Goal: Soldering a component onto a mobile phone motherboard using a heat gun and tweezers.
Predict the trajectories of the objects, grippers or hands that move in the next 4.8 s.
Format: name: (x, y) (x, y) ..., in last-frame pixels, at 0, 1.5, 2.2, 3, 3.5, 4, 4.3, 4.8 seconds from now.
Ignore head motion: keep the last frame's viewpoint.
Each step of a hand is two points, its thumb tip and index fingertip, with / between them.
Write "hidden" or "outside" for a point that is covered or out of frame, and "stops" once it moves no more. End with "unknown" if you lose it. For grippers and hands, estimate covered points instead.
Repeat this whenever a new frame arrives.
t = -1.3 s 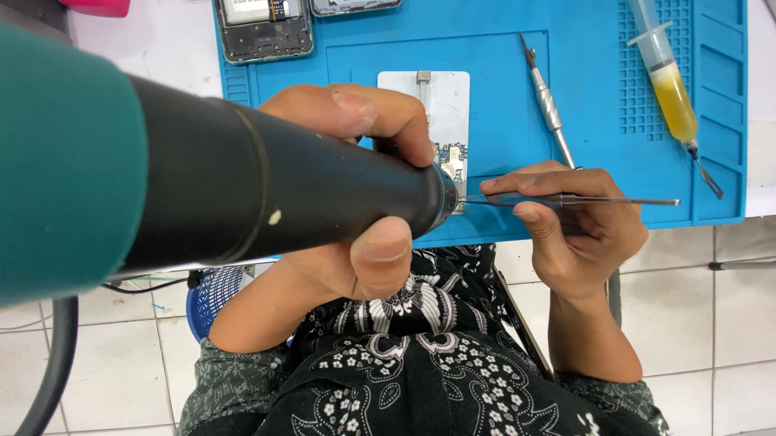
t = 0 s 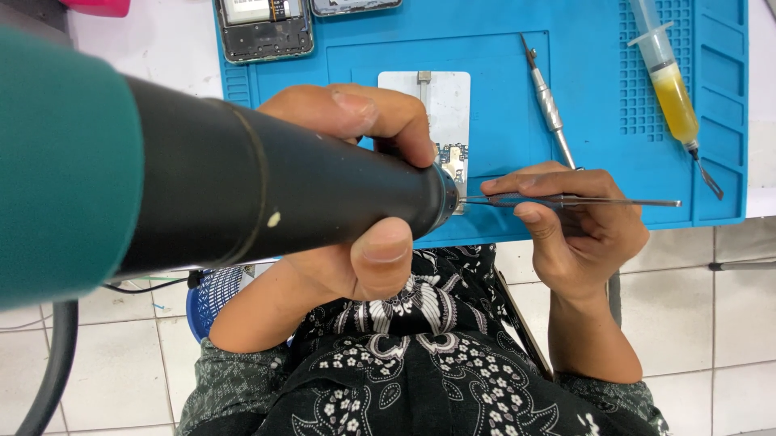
black and teal heat gun: (224, 182) (208, 175) (190, 167) (196, 171) (199, 171) (202, 170) (199, 170) (191, 174)
left hand: (403, 227)/(361, 110) (389, 220)/(351, 107) (372, 216)/(328, 100) (379, 218)/(339, 103) (379, 217)/(339, 101) (379, 217)/(340, 103) (380, 217)/(338, 103) (373, 221)/(333, 104)

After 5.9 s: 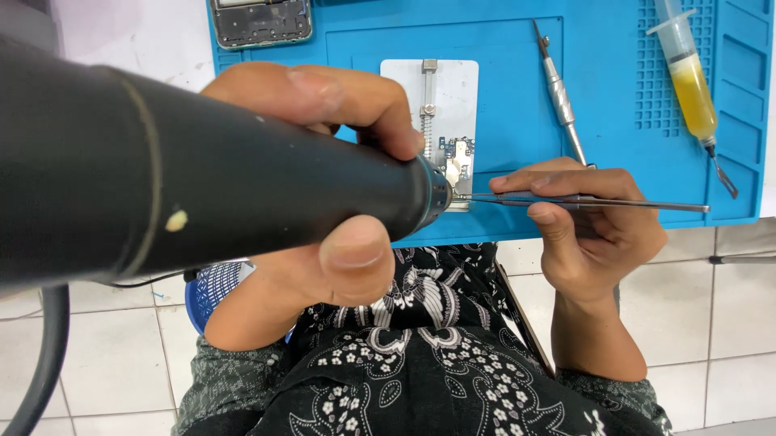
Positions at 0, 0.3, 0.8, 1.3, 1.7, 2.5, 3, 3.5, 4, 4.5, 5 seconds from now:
black and teal heat gun: (176, 177) (183, 172) (180, 170) (179, 176) (171, 174) (155, 166) (170, 178) (184, 175) (187, 170) (182, 170) (171, 166)
metal tweezers: (586, 201) (585, 200) (584, 199) (585, 201) (584, 203) (590, 205) (585, 244) (566, 243) stops
left hand: (397, 216)/(383, 131) (386, 220)/(335, 83) (385, 222)/(327, 79) (385, 226)/(332, 88) (380, 224)/(329, 83) (358, 217)/(316, 93) (320, 105)/(401, 147) (385, 217)/(327, 85) (386, 216)/(330, 80) (377, 221)/(326, 76) (363, 219)/(308, 81)
right hand: (539, 201)/(545, 184) (537, 199)/(544, 183) (534, 199)/(543, 183) (536, 199)/(544, 186) (534, 202)/(543, 186) (543, 206)/(550, 190) (549, 239)/(559, 221) (532, 230)/(547, 219) stops

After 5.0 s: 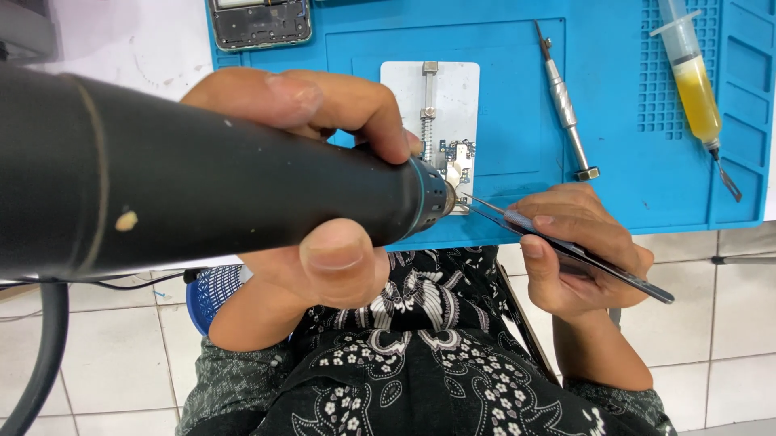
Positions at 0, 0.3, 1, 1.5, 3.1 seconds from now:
black and teal heat gun: (160, 182) (161, 183) (148, 173) (153, 171) (140, 256)
metal tweezers: (565, 247) (565, 247) (564, 247) (564, 248) (605, 255)
left hand: (358, 233)/(303, 91) (365, 230)/(309, 85) (376, 211)/(318, 99) (365, 214)/(303, 77) (226, 164)/(314, 222)
right hand: (532, 233)/(548, 221) (531, 232)/(548, 221) (530, 232)/(548, 221) (530, 234)/(547, 222) (579, 250)/(582, 233)

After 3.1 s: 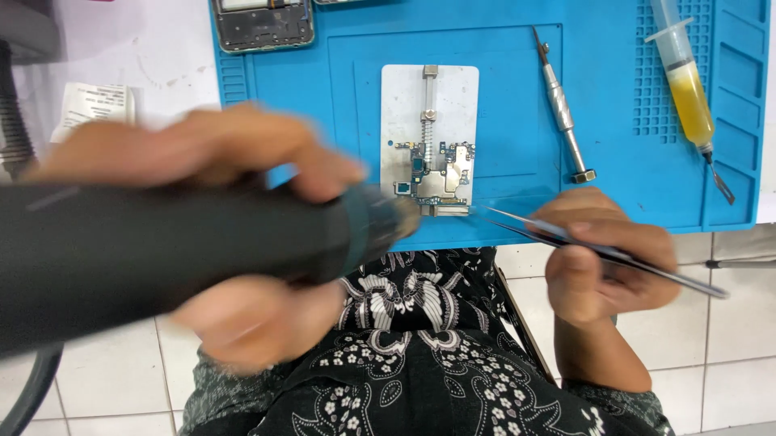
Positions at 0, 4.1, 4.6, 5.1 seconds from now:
metal tweezers: (604, 252) (586, 247) (583, 248) (573, 235)
right hand: (578, 247)/(581, 231) (546, 243)/(558, 230) (523, 245)/(555, 229) (515, 230)/(539, 219)

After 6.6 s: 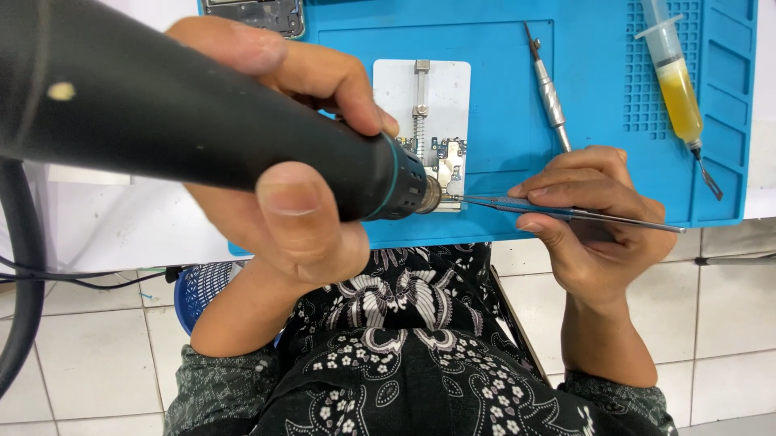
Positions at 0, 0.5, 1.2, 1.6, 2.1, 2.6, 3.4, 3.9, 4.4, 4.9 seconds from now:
black and teal heat gun: (170, 109) (179, 110) (186, 109) (192, 110) (204, 110) (209, 111) (204, 111) (207, 110) (201, 111) (196, 111)
left hand: (331, 170)/(261, 31) (319, 171)/(279, 42) (325, 167)/(286, 42) (331, 177)/(296, 52) (345, 178)/(309, 56) (354, 179)/(316, 53) (353, 178)/(314, 53) (354, 178)/(315, 53) (347, 179)/(312, 54) (347, 177)/(304, 50)

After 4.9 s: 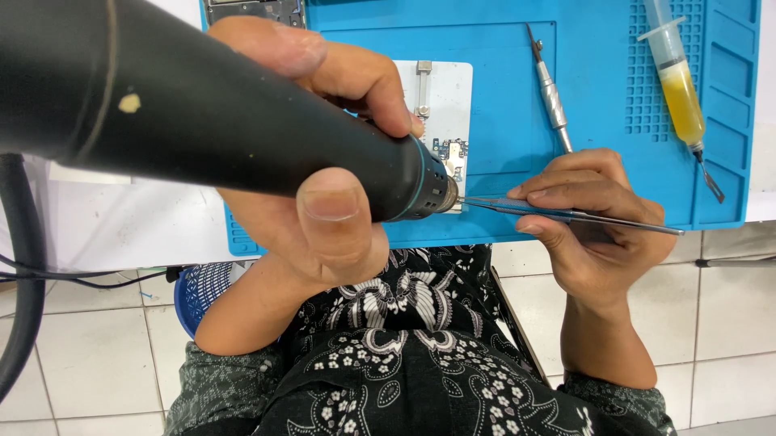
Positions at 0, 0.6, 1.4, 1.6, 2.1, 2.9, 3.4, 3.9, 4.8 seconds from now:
black and teal heat gun: (200, 111) (198, 111) (201, 113) (198, 113) (205, 114) (202, 110) (195, 107) (222, 114) (220, 107)
left hand: (352, 178)/(308, 50) (348, 177)/(309, 52) (353, 175)/(307, 52) (355, 177)/(306, 53) (351, 182)/(311, 56) (349, 176)/(308, 51) (351, 175)/(304, 44) (368, 184)/(332, 56) (362, 178)/(324, 55)

